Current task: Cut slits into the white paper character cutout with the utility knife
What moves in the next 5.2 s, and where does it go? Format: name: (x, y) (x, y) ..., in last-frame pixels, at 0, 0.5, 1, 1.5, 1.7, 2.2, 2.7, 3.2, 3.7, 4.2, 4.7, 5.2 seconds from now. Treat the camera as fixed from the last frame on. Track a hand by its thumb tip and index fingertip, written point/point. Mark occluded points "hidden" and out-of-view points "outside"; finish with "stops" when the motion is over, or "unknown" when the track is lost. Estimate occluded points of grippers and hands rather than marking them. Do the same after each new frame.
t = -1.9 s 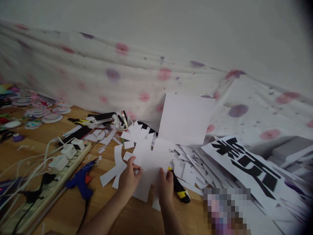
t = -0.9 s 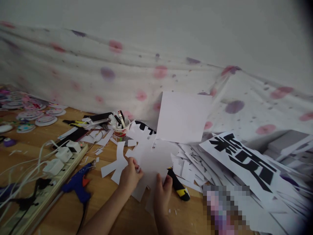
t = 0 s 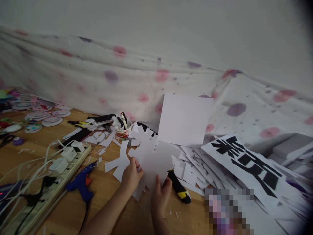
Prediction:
white paper character cutout: (148, 162) (146, 167) (145, 167) (146, 166) (149, 164) (148, 168) (146, 170) (149, 157) (121, 148) (125, 152) (128, 150) (131, 150)
black and yellow utility knife: (179, 187) (179, 187) (179, 187) (179, 187) (179, 187) (179, 187) (179, 187) (179, 187) (175, 182) (170, 180) (144, 192) (145, 190)
left hand: (140, 170)/(138, 165) (139, 171)/(137, 171) (138, 173)/(136, 170) (138, 171)/(137, 167) (139, 171)/(140, 165) (138, 184)/(141, 170) (138, 182)/(140, 168) (131, 169)/(130, 166) (113, 161)/(109, 156) (115, 167)/(114, 163) (119, 166)/(117, 162) (121, 166)/(120, 163)
right hand: (160, 176)/(162, 176) (156, 173)/(166, 173) (154, 174)/(166, 170) (154, 174)/(167, 170) (156, 172)/(169, 169) (158, 175)/(170, 170) (157, 173)/(168, 169) (164, 170)/(172, 170) (175, 189)/(181, 185) (172, 187)/(174, 186) (150, 183)/(146, 176) (148, 180)/(147, 173)

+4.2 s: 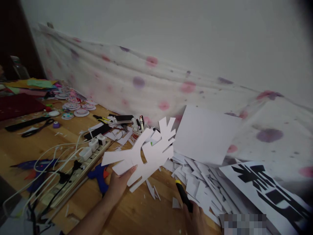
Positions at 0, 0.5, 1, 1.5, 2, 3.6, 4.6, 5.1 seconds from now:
white paper character cutout: (146, 153) (148, 152) (151, 153) (152, 153) (152, 154) (140, 150) (144, 150) (145, 151)
black and yellow utility knife: (183, 194) (163, 199) (163, 197) (162, 192) (159, 181) (184, 206) (188, 208) (188, 208)
left hand: (136, 166)/(134, 162) (139, 166)/(137, 161) (141, 167)/(140, 164) (143, 166)/(143, 163) (142, 165)/(143, 161) (132, 157)/(125, 150) (137, 166)/(132, 160) (136, 162)/(129, 154)
right hand: (185, 202)/(186, 201) (169, 191)/(162, 183) (167, 187)/(163, 180) (166, 189)/(163, 181) (163, 192)/(161, 177) (187, 197)/(187, 199) (150, 166)/(146, 167) (153, 174)/(149, 164)

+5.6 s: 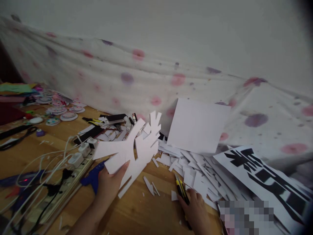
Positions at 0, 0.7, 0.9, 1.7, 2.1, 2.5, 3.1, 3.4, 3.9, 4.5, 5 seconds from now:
white paper character cutout: (134, 151) (143, 154) (144, 154) (145, 155) (144, 155) (144, 154) (144, 154) (144, 153) (139, 149) (141, 159) (148, 154)
black and yellow utility knife: (182, 192) (157, 181) (155, 178) (154, 178) (151, 172) (150, 173) (151, 174) (153, 170) (156, 174) (200, 192) (162, 175)
left hand: (128, 162)/(123, 158) (133, 168)/(132, 164) (133, 169)/(132, 166) (133, 170)/(133, 169) (133, 169)/(133, 168) (133, 169)/(133, 168) (133, 169)/(132, 168) (132, 168)/(132, 167) (130, 164)/(128, 161) (127, 160)/(122, 154) (137, 166)/(135, 167)
right hand: (180, 192)/(184, 189) (160, 185)/(156, 169) (160, 182)/(154, 165) (153, 180)/(152, 175) (152, 176)/(151, 177) (151, 177)/(151, 178) (152, 177)/(152, 178) (153, 173)/(154, 175) (156, 177)/(155, 180) (195, 183)/(194, 192) (163, 179)/(160, 168)

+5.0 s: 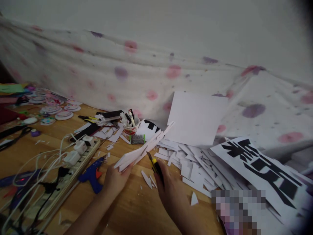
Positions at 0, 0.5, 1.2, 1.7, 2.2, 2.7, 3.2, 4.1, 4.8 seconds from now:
white paper character cutout: (144, 149) (144, 148) (143, 147) (143, 146) (143, 146) (142, 144) (143, 144) (143, 143) (132, 142)
black and yellow utility knife: (157, 169) (151, 163) (147, 167) (146, 164) (146, 162) (147, 159) (147, 160) (146, 161) (164, 171)
left hand: (132, 162)/(131, 162) (132, 161)/(131, 161) (131, 160)/(131, 160) (130, 159)/(131, 158) (131, 159)/(131, 160) (130, 159)/(129, 158) (130, 159)/(130, 158) (131, 158)/(131, 157) (125, 150)/(122, 146)
right hand: (158, 173)/(156, 163) (152, 166)/(152, 167) (149, 168)/(149, 168) (148, 166)/(148, 167) (147, 164)/(148, 165) (148, 163)/(149, 165) (148, 164)/(148, 164) (147, 164)/(148, 165) (162, 173)/(162, 172)

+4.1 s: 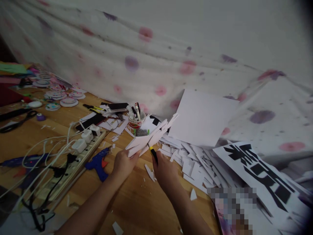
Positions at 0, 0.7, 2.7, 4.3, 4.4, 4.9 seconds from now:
white paper character cutout: (151, 138) (140, 136) (173, 158) (162, 165) (159, 167) (153, 171)
black and yellow utility knife: (154, 155) (170, 167) (187, 197) stops
left hand: (139, 151)/(138, 150) (134, 143)/(130, 139) (150, 164)/(142, 158) (143, 171)/(137, 165) (140, 172)/(135, 166) (134, 175)/(130, 170)
right hand: (154, 158)/(155, 159) (168, 168)/(167, 167) (189, 177)/(192, 178) unknown

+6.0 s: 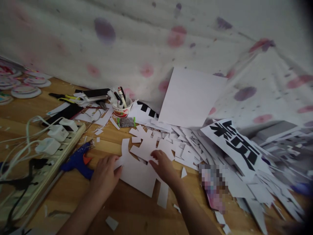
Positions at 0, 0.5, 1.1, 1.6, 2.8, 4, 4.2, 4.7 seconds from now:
white paper character cutout: (144, 164) (154, 158) (162, 174) (138, 173) (134, 171) stops
black and yellow utility knife: (179, 179) (179, 179) (179, 179) (179, 179) (179, 179) (179, 179) (177, 174) (175, 173)
left hand: (120, 166)/(119, 160) (133, 161)/(128, 152) (159, 192)/(155, 185) (145, 177)/(146, 169) (142, 179)/(143, 163) stops
right hand: (151, 162)/(150, 158) (178, 173)/(180, 158) (173, 136)/(176, 144) (167, 148)/(165, 148) (221, 204)/(228, 202) (189, 192)/(187, 188) (178, 181)/(178, 173) (176, 179)/(175, 169)

